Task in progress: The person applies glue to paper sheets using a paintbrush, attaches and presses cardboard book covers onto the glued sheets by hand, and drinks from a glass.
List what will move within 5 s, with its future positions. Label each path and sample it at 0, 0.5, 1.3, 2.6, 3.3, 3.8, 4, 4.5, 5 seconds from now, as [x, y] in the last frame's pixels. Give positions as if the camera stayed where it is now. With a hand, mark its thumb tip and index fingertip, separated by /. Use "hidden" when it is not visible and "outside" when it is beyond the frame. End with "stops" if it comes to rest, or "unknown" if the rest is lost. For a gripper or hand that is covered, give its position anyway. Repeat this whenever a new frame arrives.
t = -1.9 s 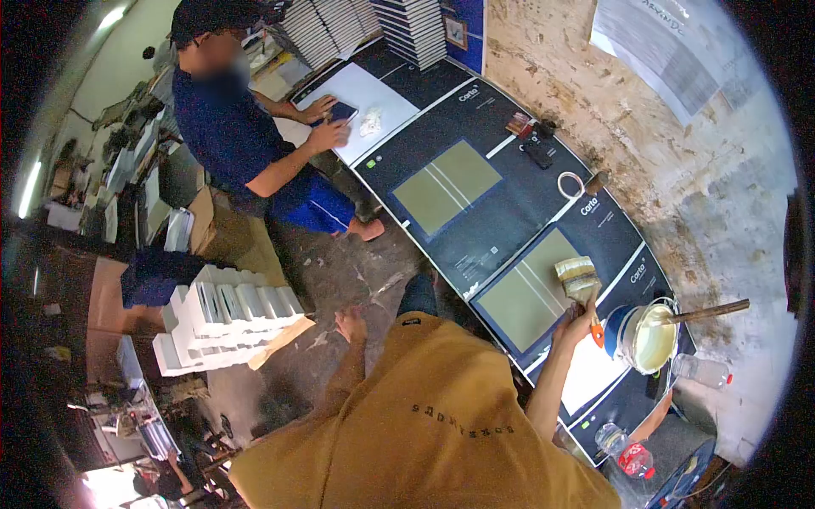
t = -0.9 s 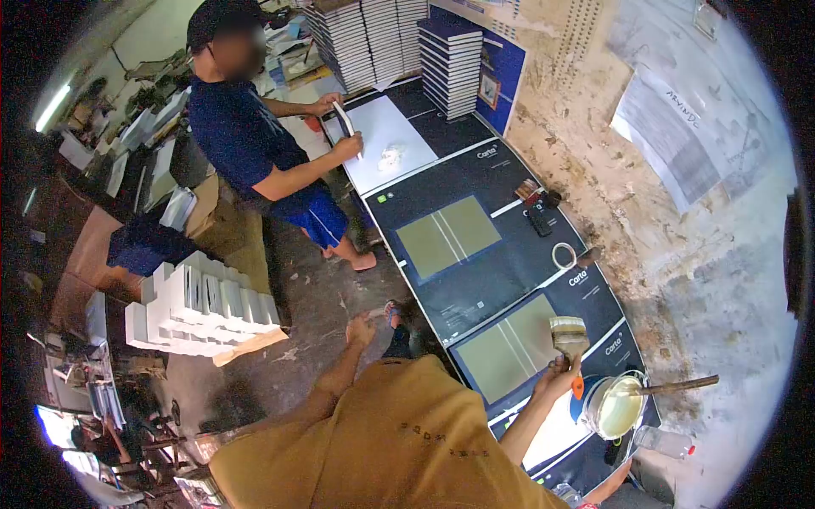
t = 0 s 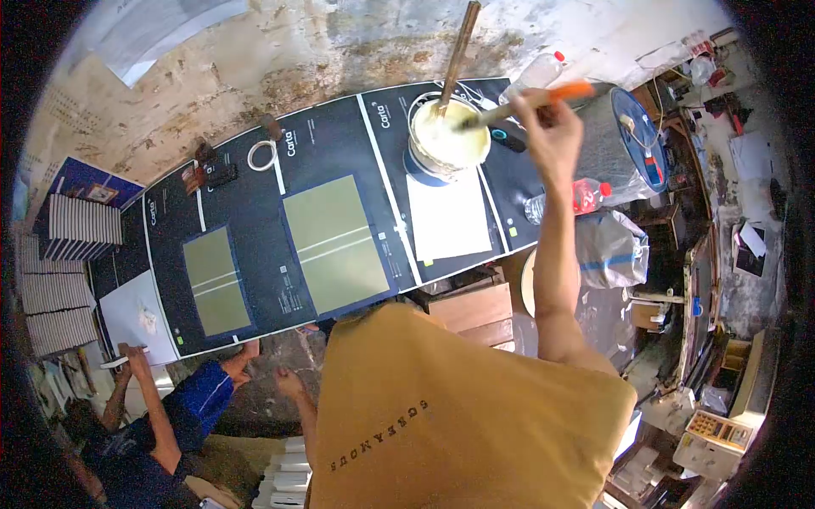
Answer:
paintbrush with orange-tipped handle: [520, 106] [447, 131] [460, 116] [382, 244] [407, 283] [397, 257] [375, 241] [372, 171] [345, 171]
left hand: [283, 365]/[276, 365] [285, 374]/[285, 375] [277, 368]/[274, 371] [319, 327]/[294, 275] [318, 327]/[295, 276] [320, 325]/[297, 275] [319, 328]/[297, 276] [321, 321]/[301, 273] [308, 298]/[303, 274]
right hand: [517, 97]/[521, 96] [445, 131]/[456, 126] [446, 97]/[456, 103] [366, 243]/[376, 242] [395, 273]/[410, 286] [380, 254]/[392, 255] [362, 242]/[375, 244] [357, 164]/[370, 169] [336, 178]/[343, 173]

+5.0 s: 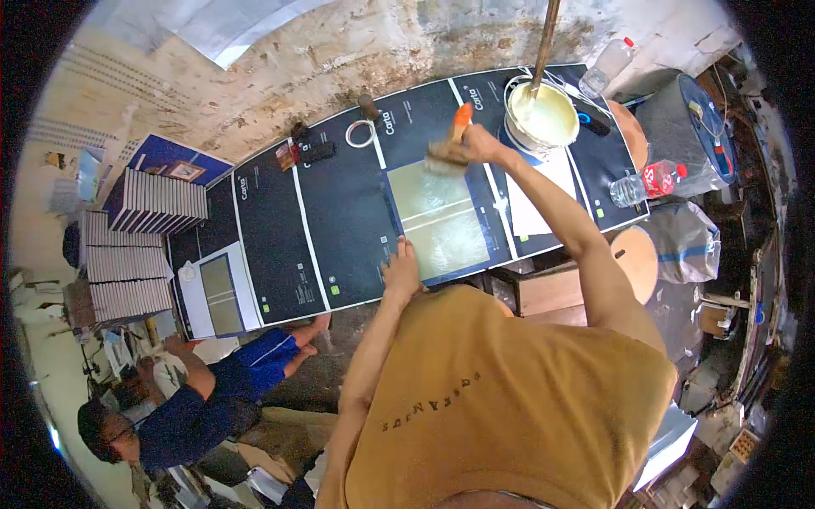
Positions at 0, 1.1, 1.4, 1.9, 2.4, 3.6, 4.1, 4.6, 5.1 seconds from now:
paintbrush with orange-tipped handle: [452, 144] [402, 140] [401, 202] [450, 202] [488, 227] [497, 179] [454, 138] [358, 120] [400, 204]
left hand: [411, 264]/[407, 242] [420, 288]/[404, 242] [421, 288]/[403, 242] [421, 293]/[402, 243] [418, 293]/[398, 244] [422, 291]/[404, 243] [416, 279]/[406, 245] [421, 283]/[406, 243] [438, 153]/[427, 172]
right hand: [445, 150]/[449, 146] [392, 157]/[396, 146] [394, 212]/[394, 206] [438, 201]/[451, 208] [474, 221]/[484, 235] [473, 183]/[489, 179] [444, 139]/[454, 135] [362, 130]/[362, 122] [392, 214]/[384, 205]

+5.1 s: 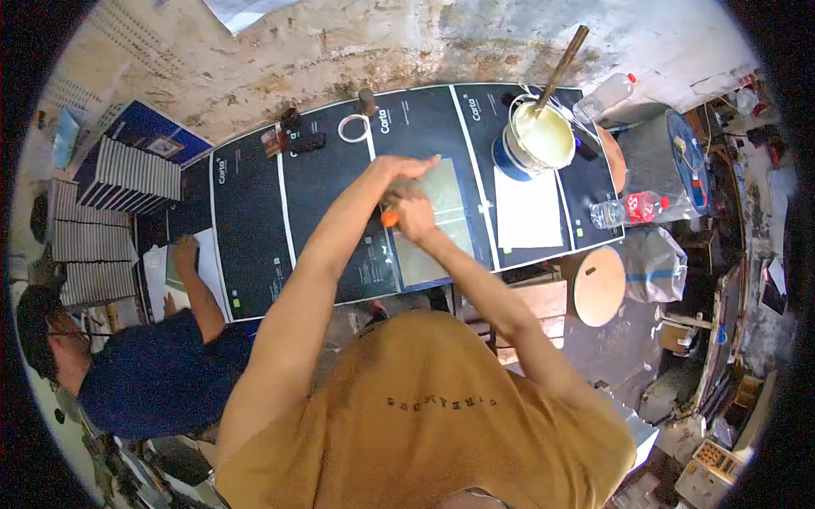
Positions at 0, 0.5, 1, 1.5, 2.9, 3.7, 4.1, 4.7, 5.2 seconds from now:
paintbrush with orange-tipped handle: [396, 206] [370, 250] [403, 232] [396, 272] [407, 251] [452, 271] [486, 287] [480, 237] [531, 322]
left hand: [440, 160]/[422, 176] [445, 161]/[432, 166] stops
right hand: [388, 216]/[380, 206] [370, 250]/[360, 242] [403, 238]/[394, 225] [398, 278]/[393, 263] [409, 256]/[404, 243] [447, 276]/[440, 265] [479, 294]/[474, 287] [476, 244]/[467, 241] [524, 324]/[527, 312]

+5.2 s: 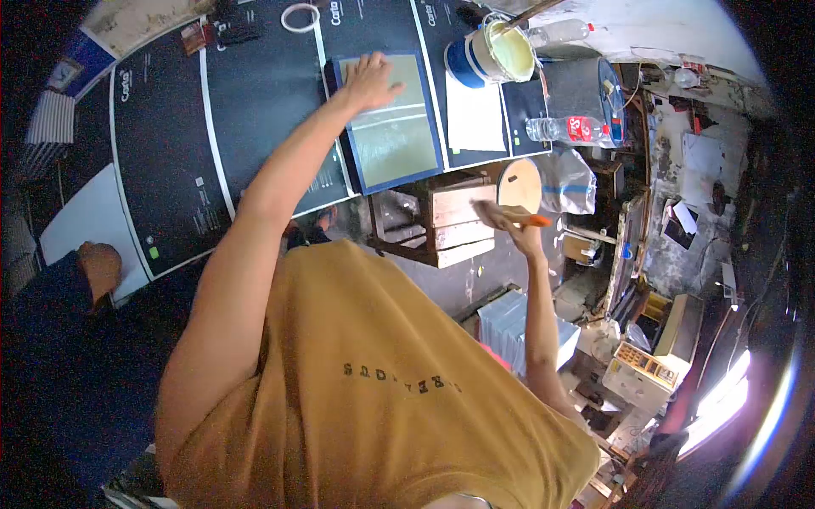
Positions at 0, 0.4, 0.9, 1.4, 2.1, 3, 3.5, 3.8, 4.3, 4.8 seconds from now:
paintbrush with orange-tipped handle: [507, 216] [458, 124] [461, 58] [370, 37] [447, 91] [420, 79] [444, 74] [422, 102] [433, 104] [512, 125]
left hand: [401, 88]/[388, 64] [382, 188]/[369, 155] [380, 185]/[368, 155] [379, 178]/[373, 156] [379, 183]/[373, 155] [378, 178]/[372, 153] [376, 176]/[371, 152] [376, 181]/[368, 152] [382, 181]/[373, 151] [380, 173]/[369, 150]
right hand: [500, 219]/[501, 208] [456, 117]/[459, 118] [453, 56]/[451, 47] [365, 44]/[369, 35] [445, 98]/[438, 88] [418, 93]/[421, 79] [436, 83]/[442, 78] [412, 99]/[412, 100] [423, 104]/[423, 99] [509, 119]/[509, 117]

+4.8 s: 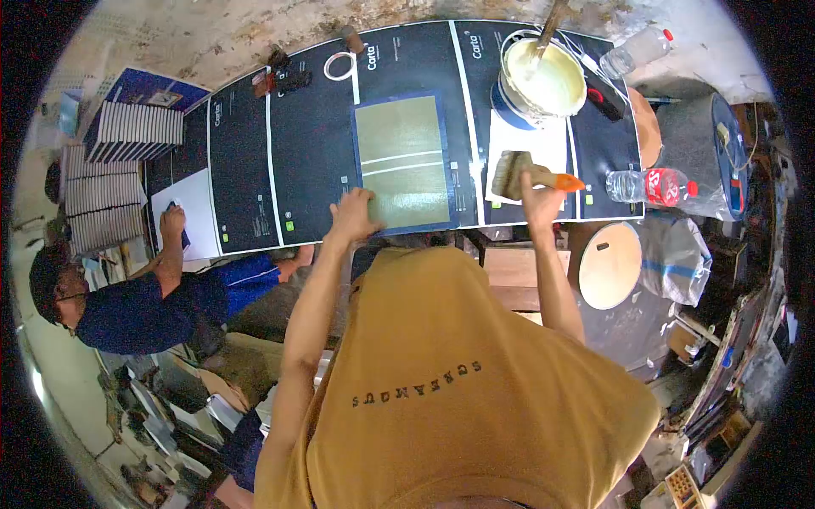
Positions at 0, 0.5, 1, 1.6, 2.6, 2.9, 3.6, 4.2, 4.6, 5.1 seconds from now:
paintbrush with orange-tipped handle: [532, 177] [521, 200] [493, 257] [509, 292] [440, 88] [617, 47] [561, 66] [555, 51] [517, 43] [374, 104]
blue-edged cardboard book cover: [402, 163] [396, 163] [375, 163] [285, 183] [266, 186] stops
left hand: [375, 220]/[369, 197] [356, 163]/[343, 161] [332, 165]/[329, 162] [253, 186]/[251, 182] [285, 294]/[280, 297] [302, 301]/[299, 302] [306, 297]/[305, 298] [326, 292]/[318, 292] [289, 276]/[288, 275] [357, 229]/[351, 212]
right hand: [524, 169]/[530, 166] [515, 191]/[523, 188] [484, 249]/[503, 250] [510, 286]/[524, 291] [476, 99]/[453, 87] [613, 35]/[611, 30] [560, 48]/[572, 57] [476, 46]/[479, 41] [475, 56]/[457, 40] [381, 106]/[361, 91]

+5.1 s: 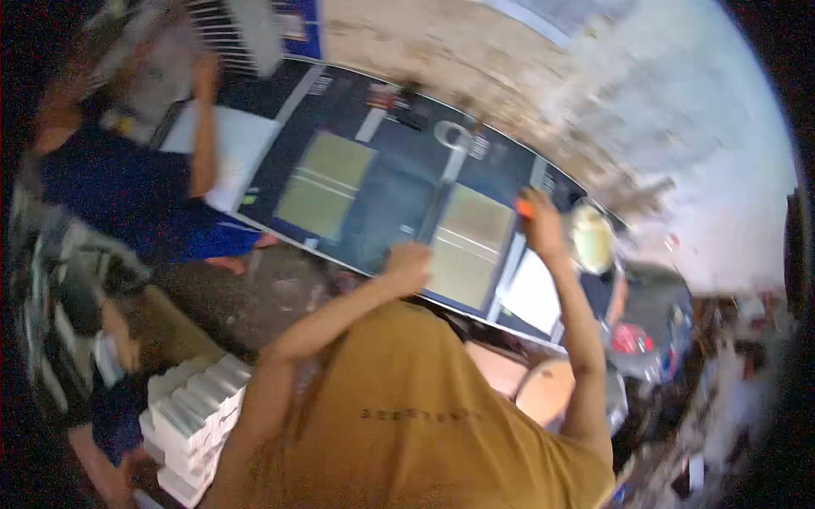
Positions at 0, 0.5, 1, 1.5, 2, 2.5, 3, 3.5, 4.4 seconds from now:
paintbrush with orange-tipped handle: [526, 207] [567, 228] [550, 229] [495, 220] [489, 247] [500, 288] [513, 328] [523, 312] [525, 217]
left hand: [429, 282]/[426, 264] [415, 300]/[425, 267] [419, 304]/[424, 269] [420, 296]/[422, 266] stops
right hand: [528, 212]/[526, 194] [578, 232]/[574, 222] [551, 224]/[556, 218] [496, 207]/[500, 214] [484, 237]/[491, 243] [491, 275]/[497, 283] [510, 314]/[514, 328] [522, 297]/[519, 308] [517, 213]/[519, 213]

